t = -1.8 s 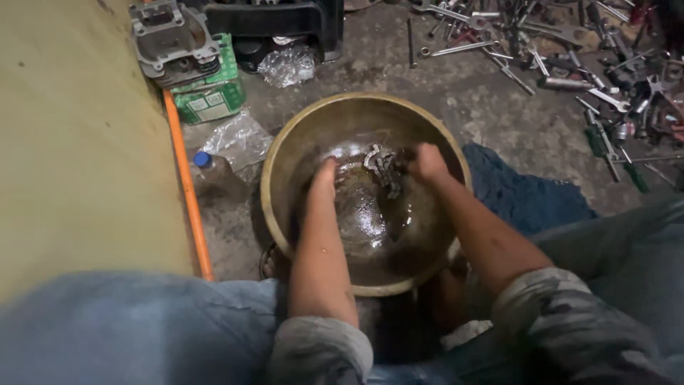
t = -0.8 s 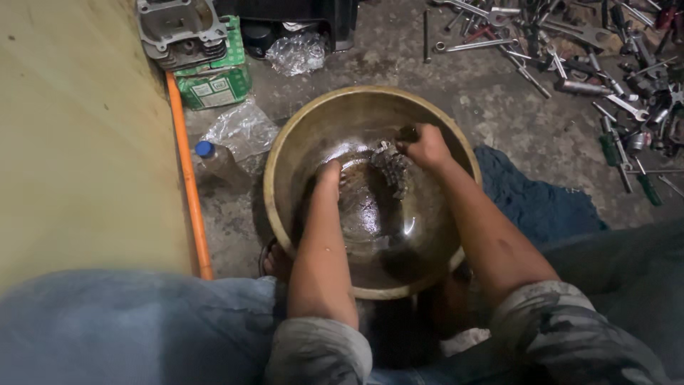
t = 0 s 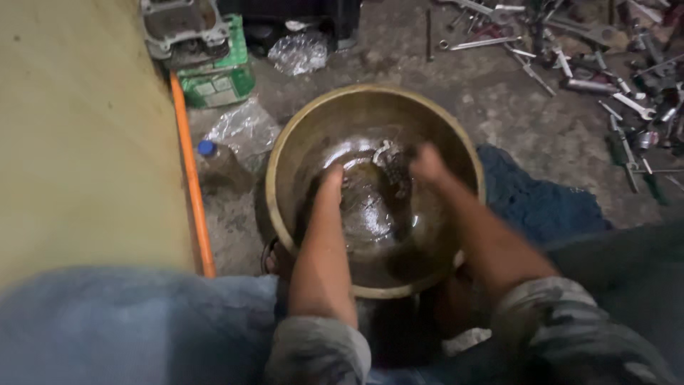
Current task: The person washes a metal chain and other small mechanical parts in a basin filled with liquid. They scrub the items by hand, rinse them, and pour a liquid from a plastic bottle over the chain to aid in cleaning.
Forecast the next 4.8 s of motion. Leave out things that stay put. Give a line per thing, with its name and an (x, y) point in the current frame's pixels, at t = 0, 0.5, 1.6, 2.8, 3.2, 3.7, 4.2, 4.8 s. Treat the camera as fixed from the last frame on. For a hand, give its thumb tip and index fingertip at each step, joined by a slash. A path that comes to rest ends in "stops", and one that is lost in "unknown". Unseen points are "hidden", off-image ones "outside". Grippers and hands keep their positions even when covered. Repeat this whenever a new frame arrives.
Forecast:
metal chain: (387, 164) (387, 161) (364, 160) (338, 181) (338, 183) (340, 178) (339, 181) (340, 184)
small dark scrub brush: (409, 156) (401, 191) (361, 198) (390, 178) (380, 184) (370, 181) (363, 169) (342, 152)
left hand: (340, 168)/(338, 170) (339, 169)/(336, 170) (350, 169)/(338, 157) (353, 203)/(323, 189) (354, 204)/(321, 193) (354, 204)/(318, 194) (355, 208)/(328, 193) (333, 204)/(329, 191)
right hand: (409, 162)/(411, 154) (406, 204)/(401, 177) (366, 220)/(354, 197) (394, 182)/(396, 169) (385, 189)/(387, 185) (378, 185)/(381, 182) (363, 178)/(360, 165) (346, 160)/(344, 154)

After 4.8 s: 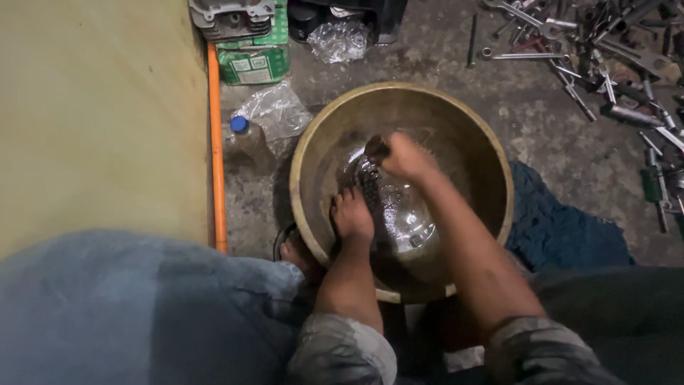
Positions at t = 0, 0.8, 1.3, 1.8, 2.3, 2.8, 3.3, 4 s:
small dark scrub brush: (376, 150) (402, 154) (404, 198) (379, 155) (403, 80) (411, 154) (406, 180) (402, 201)
left hand: (358, 201)/(354, 188) (380, 209)/(355, 191) (380, 207)/(353, 188) (359, 200)/(353, 187) (364, 197)/(353, 186) (381, 207)/(352, 186) stops
right hand: (379, 158)/(378, 152) (406, 167)/(401, 159) (411, 200)/(413, 199) (376, 160)/(371, 151) (402, 83)/(409, 67) (403, 161)/(408, 157) (406, 195)/(410, 169) (405, 209)/(409, 205)

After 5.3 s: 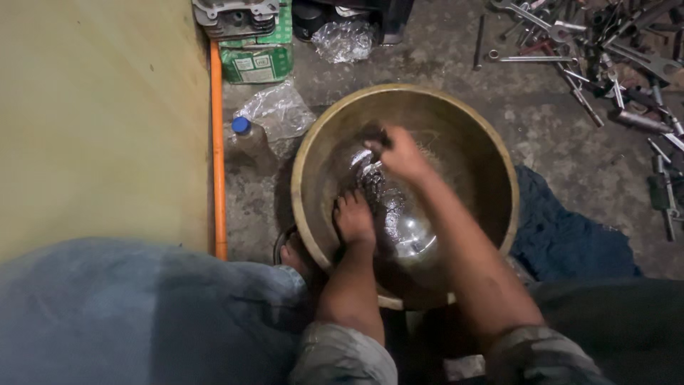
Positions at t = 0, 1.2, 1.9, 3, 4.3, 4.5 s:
metal chain: (371, 182) (402, 157) (433, 149) (434, 123) (380, 101) (384, 100)
small dark scrub brush: (376, 139) (433, 236) stops
left hand: (358, 202)/(354, 191) (407, 152)/(403, 158) (445, 142)/(429, 125) (454, 123)/(431, 100) (351, 91)/(369, 95) (360, 85)/(377, 80)
right hand: (367, 144)/(368, 130) (447, 128)/(448, 122) (456, 120)/(430, 119) (461, 93)/(427, 99) (420, 130)/(415, 131) (415, 138)/(407, 131)

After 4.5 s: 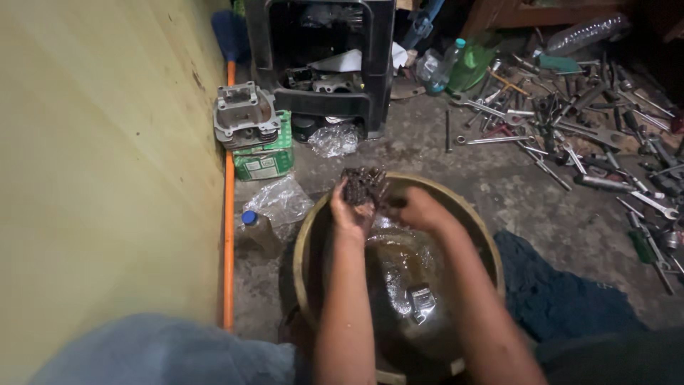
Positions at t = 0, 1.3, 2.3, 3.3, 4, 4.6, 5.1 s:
metal chain: (363, 186) (370, 184) (366, 181) (399, 188) (402, 174) (417, 177) (419, 176)
left hand: (342, 178)/(356, 172) (353, 171)/(370, 167) (347, 166)/(364, 162) (401, 179)/(405, 180) (409, 183)/(410, 180) (425, 186)/(410, 179) (426, 183)/(415, 174)
right hand: (391, 214)/(385, 209) (379, 193)/(381, 178) (372, 205)/(393, 162) (414, 171)/(414, 159) (428, 174)/(428, 155) (434, 177)/(429, 167) (439, 173)/(430, 163)

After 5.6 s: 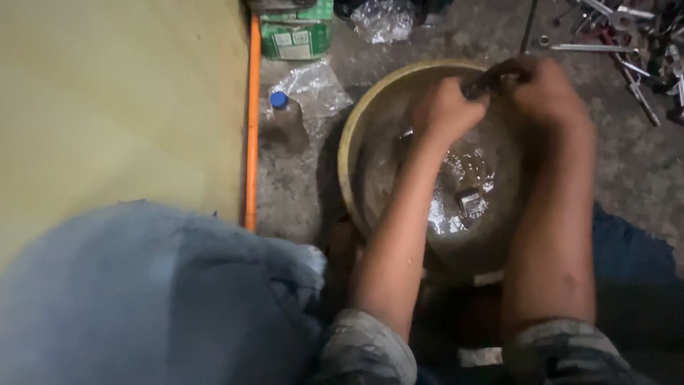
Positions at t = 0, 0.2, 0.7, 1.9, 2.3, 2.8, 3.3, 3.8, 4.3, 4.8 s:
metal chain: (481, 84) (492, 93) (493, 104) (425, 81) (418, 92) (412, 107) (408, 149) (406, 156) (409, 161) (397, 166)
small dark scrub brush: (470, 202) (470, 202) (470, 202) (470, 202) (458, 208) (440, 192) (454, 174) (467, 170) (438, 165) (406, 164)
left hand: (488, 97)/(474, 88) (487, 106)/(468, 91) (491, 116)/(474, 102) (403, 60)/(430, 49) (390, 67)/(420, 63) (397, 73)/(418, 82) (411, 137)/(406, 142) (408, 179)/(387, 152) (399, 184)/(387, 158) (390, 178)/(385, 166)
right hand: (507, 79)/(492, 77) (502, 94)/(493, 88) (512, 105)/(503, 98) (504, 73)/(505, 71) (461, 213)/(472, 197) (432, 203)/(446, 193) (444, 184)/(464, 169) (453, 183)/(464, 172) (429, 173)/(436, 168) (408, 167)/(415, 157)

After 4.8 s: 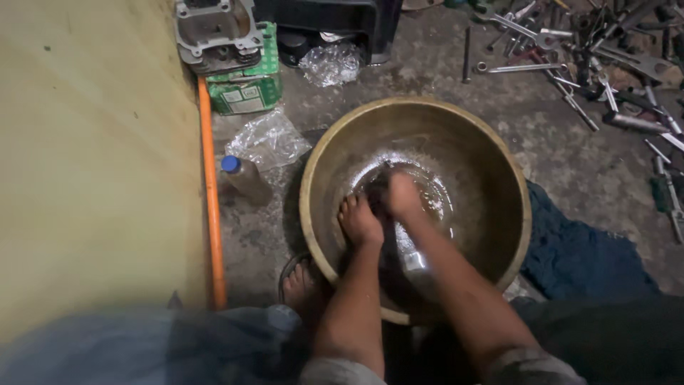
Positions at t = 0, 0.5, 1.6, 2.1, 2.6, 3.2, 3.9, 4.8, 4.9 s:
metal chain: (374, 190) (375, 195) (380, 187) (380, 190) (388, 187) (438, 187) (398, 175) (444, 182) (446, 183)
small dark scrub brush: (382, 190) (391, 188) (404, 184) (405, 179) (419, 170) (364, 189) (412, 175) (405, 181) (401, 178)
left hand: (369, 203)/(362, 192) (377, 210)/(361, 196) (381, 212)/(362, 199) (381, 214)/(365, 200) (373, 213)/(357, 199) (360, 207)/(352, 197) (366, 216)/(362, 207) (372, 192)/(360, 187) (363, 182)/(347, 174)
right hand: (386, 189)/(392, 179) (399, 195)/(402, 171) (400, 187)/(409, 183) (397, 187)/(407, 183) (423, 177)/(428, 172) (382, 203)/(381, 182) (416, 177)/(420, 162) (412, 190)/(415, 169) (408, 186)/(406, 168)

